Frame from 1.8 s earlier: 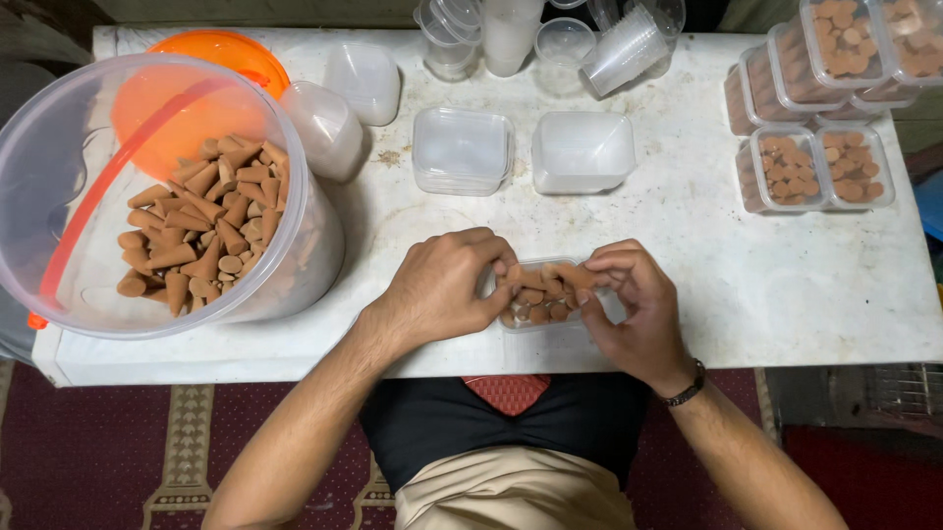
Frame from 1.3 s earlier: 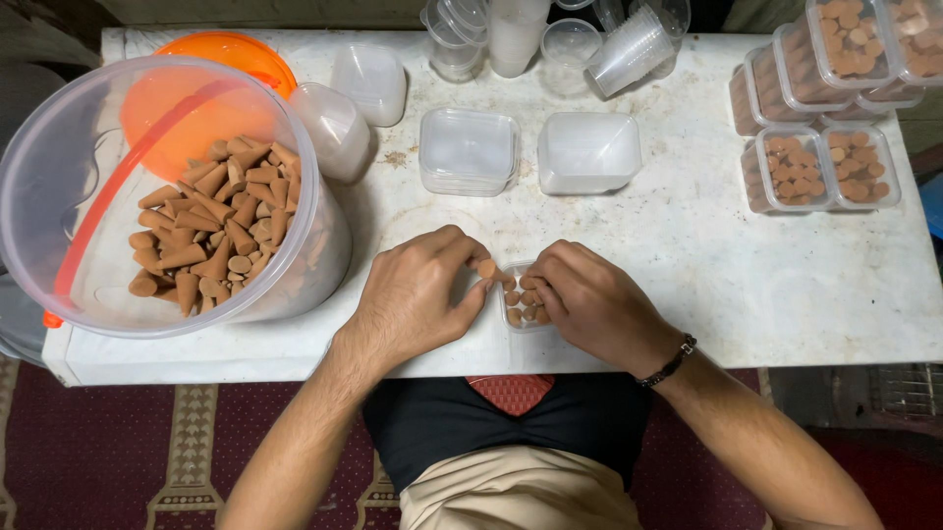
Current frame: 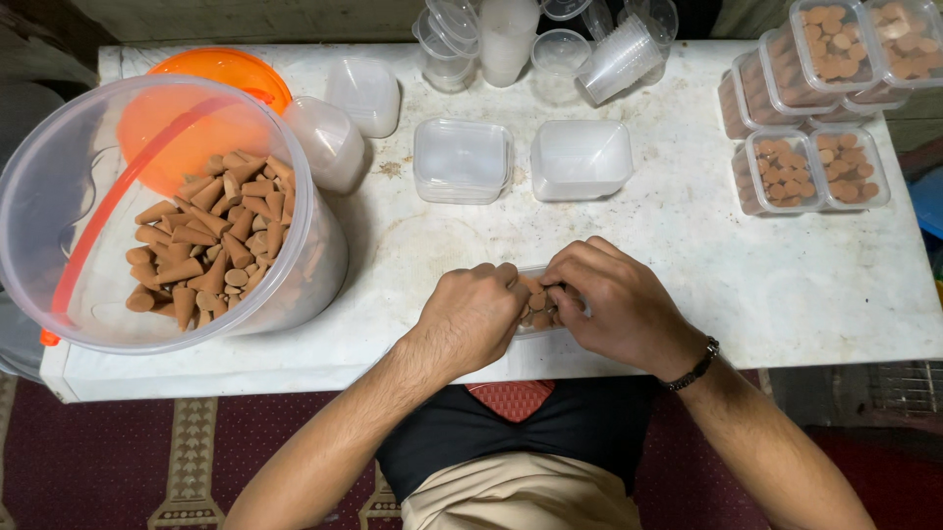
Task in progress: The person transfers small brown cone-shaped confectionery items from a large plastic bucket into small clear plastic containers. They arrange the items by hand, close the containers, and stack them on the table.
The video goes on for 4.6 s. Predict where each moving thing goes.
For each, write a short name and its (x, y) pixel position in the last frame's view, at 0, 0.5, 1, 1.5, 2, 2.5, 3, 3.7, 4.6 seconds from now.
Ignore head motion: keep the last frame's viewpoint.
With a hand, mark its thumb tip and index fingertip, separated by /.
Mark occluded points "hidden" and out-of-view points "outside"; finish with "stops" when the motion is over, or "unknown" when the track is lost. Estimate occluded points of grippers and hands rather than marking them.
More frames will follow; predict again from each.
left hand: (514, 309)/(511, 303) (509, 306)/(510, 303) (471, 304)/(465, 284) (169, 247)/(164, 239) (166, 231)/(177, 223) (204, 258)/(202, 239) (267, 214)/(251, 206) (234, 215)/(224, 206) (258, 234)/(255, 216)
right hand: (558, 292)/(550, 289) (562, 291)/(554, 290) (529, 269)/(513, 265) (224, 209)/(190, 208) (224, 199)/(204, 196) (230, 193)/(211, 191) (231, 185)/(209, 183) (233, 182)/(208, 177) (218, 181)/(211, 147)

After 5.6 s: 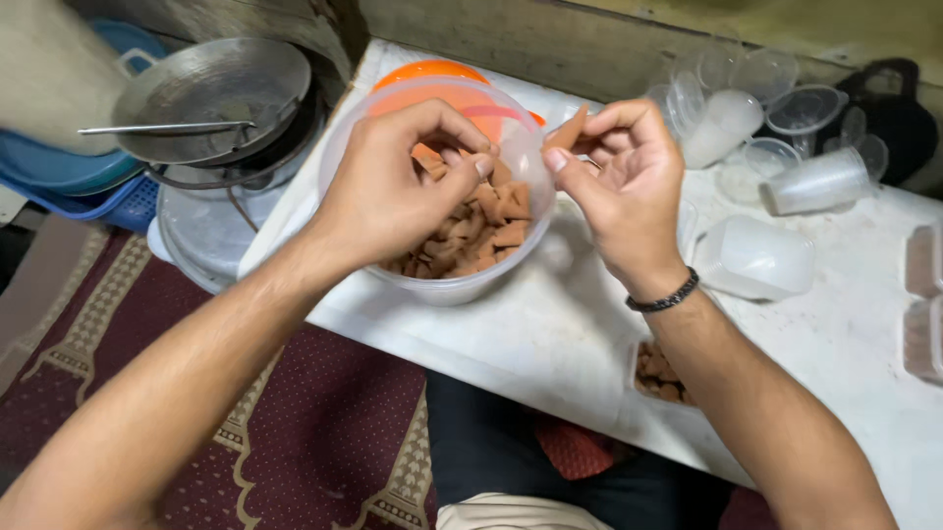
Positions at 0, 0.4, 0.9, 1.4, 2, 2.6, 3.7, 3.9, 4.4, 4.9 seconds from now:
brown cone: (566, 132) (721, 309) (683, 344) hidden hidden hidden hidden hidden hidden hidden
brown cone: (497, 169) (666, 309) (602, 301) (599, 304) (605, 307) (655, 338) hidden hidden hidden hidden
left hand: (474, 168)/(482, 142) (659, 302)/(661, 295) (591, 301)/(596, 292) (589, 302)/(594, 293) (594, 304)/(598, 295) (636, 337)/(640, 326) stops
right hand: (554, 147)/(594, 123) (725, 322)/(730, 299) (697, 354)/(685, 336) (651, 354)/(651, 352) (663, 357)/(659, 361) (689, 366)/(687, 343) (674, 399)/(665, 397) (665, 396)/(656, 394) (672, 392)/(657, 392) (700, 379)/(683, 382)

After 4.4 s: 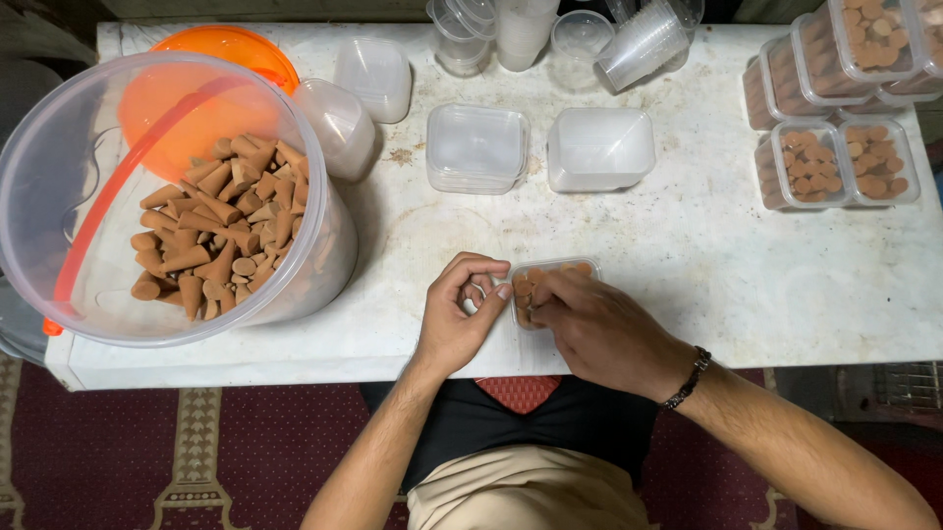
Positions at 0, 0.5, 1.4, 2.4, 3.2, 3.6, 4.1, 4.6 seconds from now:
left hand: (508, 287)/(508, 267) (504, 285)/(504, 267) (540, 320)/(518, 244) (318, 332)/(266, 251) (129, 208)/(129, 182) (137, 212)/(136, 189) (202, 260)/(191, 265) (259, 305)/(252, 290)
right hand: (553, 322)/(541, 325) (573, 300)/(559, 308) (568, 307)/(544, 311) (456, 254)/(393, 269) (264, 154)/(261, 167) (256, 152)/(264, 163) (216, 163)/(198, 141) (223, 165)/(200, 144)

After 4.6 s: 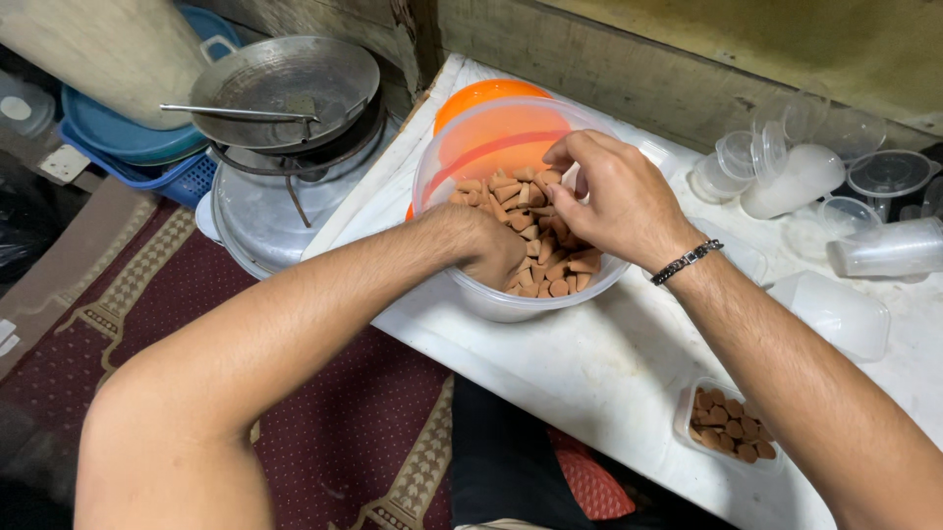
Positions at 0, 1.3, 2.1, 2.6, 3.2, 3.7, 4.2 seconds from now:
brown cone: hidden (786, 419) (764, 429) hidden hidden hidden hidden
brown cone: hidden (859, 394) (841, 391) (702, 367) (708, 376) (706, 388) (716, 410)
left hand: (497, 298)/(483, 282) (749, 419)/(745, 415) (768, 441)/(767, 395) (698, 381)/(711, 365) (708, 388)/(721, 372) (701, 400)/(716, 382) (709, 418)/(730, 406)
right hand: (559, 191)/(555, 171) (876, 411)/(929, 393) (846, 404)/(914, 393) (744, 421)/(748, 421) (708, 424)/(707, 427) (727, 437)/(712, 431) (756, 443)/(725, 426)

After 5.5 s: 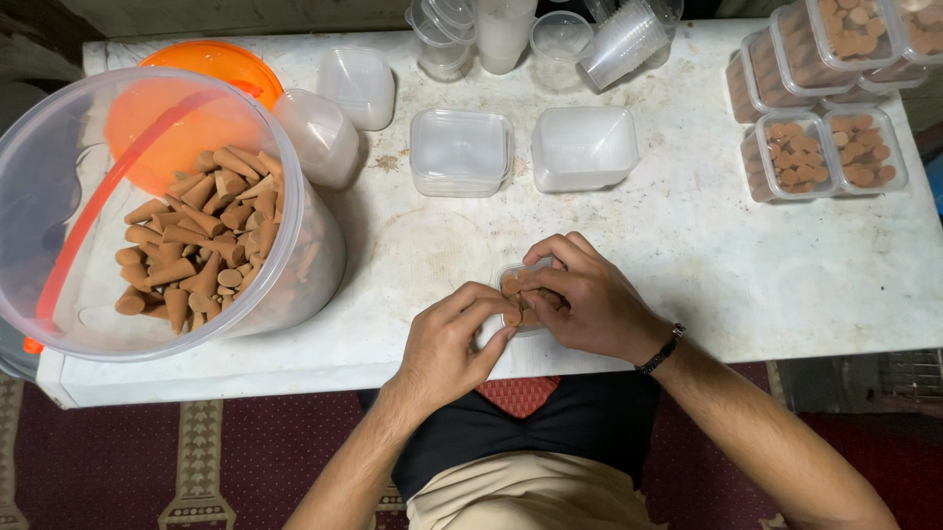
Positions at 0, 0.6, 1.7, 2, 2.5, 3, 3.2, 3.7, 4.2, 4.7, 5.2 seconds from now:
left hand: (510, 328)/(515, 318) (512, 330)/(514, 320) (509, 321)/(507, 277) (508, 320)/(508, 277) (508, 320)/(506, 278) (507, 319)/(507, 278) (507, 318)/(507, 278) (503, 316)/(507, 277) (508, 319)/(506, 277) (505, 321)/(505, 277) (505, 318)/(499, 270)
right hand: (530, 299)/(525, 293) (546, 300)/(535, 297) (545, 317)/(536, 322) (540, 323)/(536, 321) (532, 322)/(542, 323) (534, 323)/(544, 326) (531, 327)/(537, 325) (528, 320)/(532, 322) (527, 293)/(525, 293) (517, 293)/(517, 287) (512, 286)/(517, 275)

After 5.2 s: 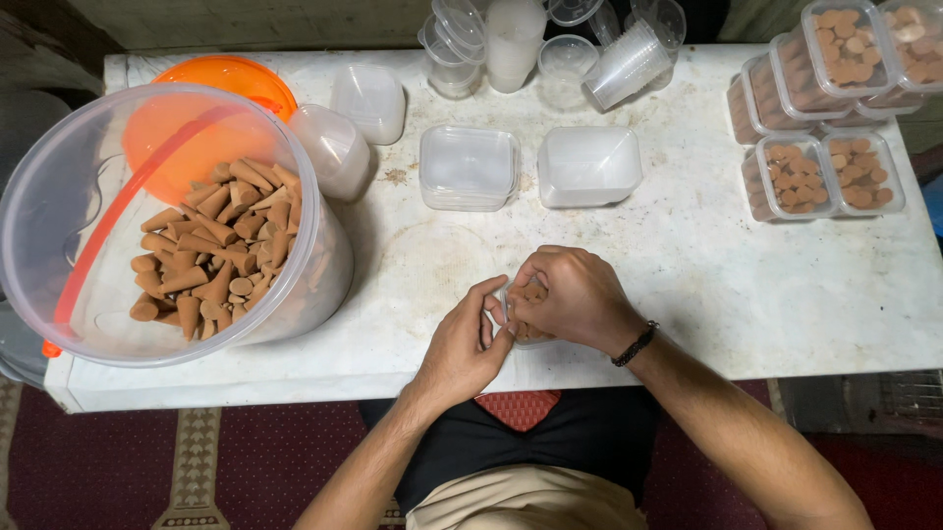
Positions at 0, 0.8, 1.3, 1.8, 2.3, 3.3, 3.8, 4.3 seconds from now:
clear rectangular plastic lid: (467, 160) (467, 160) (467, 160) (467, 160) (466, 162) (552, 310) stops
left hand: (509, 330)/(504, 282) (509, 325)/(504, 282) (512, 322)/(505, 281) (485, 282)/(472, 247) (472, 215)/(414, 139) (491, 300)/(502, 278) (503, 303)/(505, 281) (508, 310)/(504, 277)
right hand: (517, 298)/(522, 288) (535, 322)/(534, 303) (542, 302)/(532, 302) (534, 279)/(538, 291) (513, 200)/(510, 195) (608, 340)/(601, 342) (588, 298)/(583, 282) (568, 309)/(565, 276)

